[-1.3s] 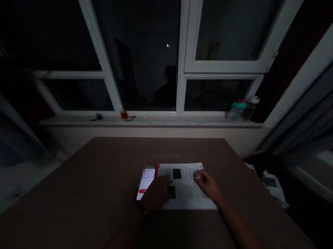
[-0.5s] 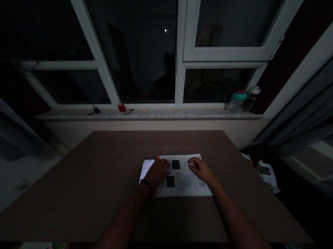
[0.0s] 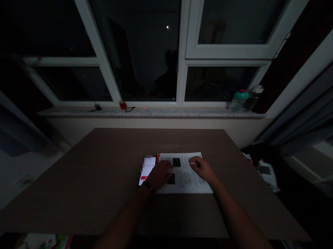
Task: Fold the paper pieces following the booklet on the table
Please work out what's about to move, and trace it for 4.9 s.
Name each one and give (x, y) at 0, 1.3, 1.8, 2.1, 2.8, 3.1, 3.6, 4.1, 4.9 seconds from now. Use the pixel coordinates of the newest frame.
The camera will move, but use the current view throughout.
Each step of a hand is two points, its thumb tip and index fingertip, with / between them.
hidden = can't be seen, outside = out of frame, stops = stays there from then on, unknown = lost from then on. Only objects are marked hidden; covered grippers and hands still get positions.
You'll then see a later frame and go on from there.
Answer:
left hand: (171, 174)/(174, 168) (163, 167)/(162, 158) (163, 168)/(163, 156) (164, 167)/(165, 154) (168, 169)/(171, 155) (173, 178)/(178, 162) (178, 188)/(184, 172) (172, 173)/(176, 165) (174, 177)/(177, 167)
right hand: (192, 164)/(191, 163) (192, 164)/(190, 163) (192, 164)/(191, 163) (192, 164)/(191, 163) (192, 164)/(191, 163) (190, 163)/(189, 164) (184, 169)/(183, 166) (186, 173)/(186, 168) (191, 179)/(192, 174)

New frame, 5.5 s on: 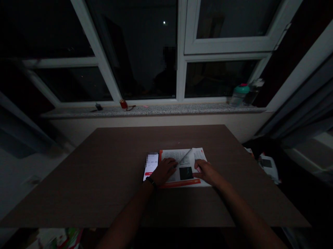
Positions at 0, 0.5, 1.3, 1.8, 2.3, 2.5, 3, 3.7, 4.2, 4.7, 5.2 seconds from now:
printed paper sheet with orange border: (187, 169) (188, 169) (188, 171) (188, 171) (188, 172) (188, 173) (192, 177) (193, 179) (195, 180) (199, 183) (199, 184)
left hand: (176, 169)/(179, 164) (174, 168)/(179, 164) (177, 170)/(179, 164) (182, 173)/(182, 161) (181, 171)/(182, 162) (179, 169)/(182, 162) (179, 171)/(182, 163) (187, 174)/(186, 162) (186, 172)/(185, 161) (186, 172)/(186, 161) (191, 173)/(191, 161)
right hand: (194, 175)/(197, 169) (196, 176)/(198, 170) (201, 178)/(201, 171) (190, 162)/(190, 156) (186, 162)/(185, 154) (186, 163)/(185, 154) (193, 170)/(191, 159) (190, 161)/(189, 152) (191, 165)/(188, 156) (195, 169)/(192, 158) (193, 163)/(190, 153)

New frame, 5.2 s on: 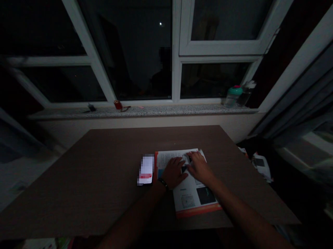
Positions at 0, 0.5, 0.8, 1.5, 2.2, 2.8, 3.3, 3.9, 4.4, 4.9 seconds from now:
printed paper sheet with orange border: (195, 186) (196, 186) (200, 189) (206, 192) (206, 194) (214, 199) (213, 197) (222, 204) stops
left hand: (188, 175)/(187, 163) (188, 175)/(186, 163) (187, 175)/(186, 163) (192, 178)/(190, 163) (193, 175)/(191, 162) (193, 179)/(191, 163) (195, 182)/(191, 163) (193, 179)/(191, 163) (200, 181)/(195, 163) (201, 183)/(195, 163)
right hand: (189, 165)/(186, 155) (187, 164)/(185, 156) (190, 167)/(188, 158) (195, 171)/(192, 159) (189, 166)/(186, 157) (194, 173)/(191, 161) (189, 160)/(188, 152) (195, 170)/(193, 159) (196, 167)/(194, 157) (196, 164)/(195, 156)

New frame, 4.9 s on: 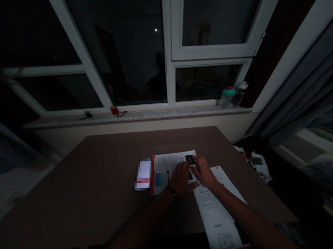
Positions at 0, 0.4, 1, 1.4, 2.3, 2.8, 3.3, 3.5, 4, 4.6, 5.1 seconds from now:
printed paper sheet with orange border: (222, 207) (227, 211) (227, 209) (225, 208) (230, 211) (228, 209) (233, 212) (235, 213) (240, 215) stops
left hand: (199, 185)/(192, 165) (198, 184)/(192, 165) (203, 186)/(195, 165) (203, 186)/(195, 165) (206, 183)/(197, 166) (208, 184)/(198, 164) (204, 181)/(198, 163) (204, 182)/(198, 164) (204, 182)/(199, 166) (204, 181)/(205, 174) (213, 189)/(211, 188)
right hand: (193, 166)/(192, 158) (197, 172)/(196, 161) (198, 168)/(197, 158) (195, 159)/(194, 152) (200, 165)/(198, 157) (196, 156)/(195, 150) (199, 161)/(197, 154) (201, 162)/(198, 156) (204, 165)/(201, 158) (205, 165)/(202, 157) (206, 161)/(204, 154)

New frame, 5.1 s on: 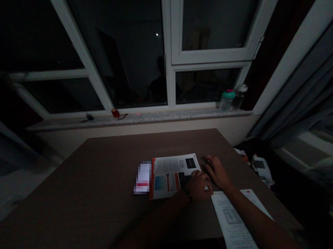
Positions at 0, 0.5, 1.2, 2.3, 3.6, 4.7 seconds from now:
printed paper sheet with orange border: (243, 222) (244, 222) (213, 203) (198, 178) (181, 174) (179, 176)
left hand: (214, 193)/(212, 192) (216, 194)/(213, 192) (184, 168)/(184, 170) (166, 174)/(172, 170) (164, 177)/(167, 173) (163, 182)/(166, 177)
right hand: (207, 165)/(205, 158) (209, 163)/(207, 156) (198, 162)/(196, 158) (183, 172)/(181, 164) (188, 172)/(184, 163) (187, 177)/(183, 167)

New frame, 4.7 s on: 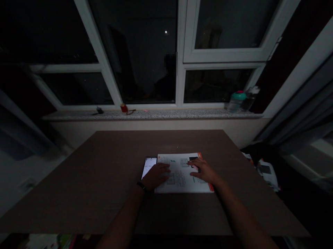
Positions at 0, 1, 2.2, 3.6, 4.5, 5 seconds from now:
printed paper sheet with orange border: (184, 172) (184, 172) (182, 174) (181, 181) (180, 185) (178, 180)
left hand: (168, 177)/(171, 173) (169, 181)/(171, 173) (173, 178)/(176, 171) (174, 175)/(177, 168) (180, 178)/(182, 167) (179, 177)/(180, 166)
right hand: (191, 175)/(188, 164) (193, 174)/(189, 163) (191, 164)/(189, 158) (191, 167)/(189, 160) (191, 166)/(189, 157) (191, 164)/(190, 156)

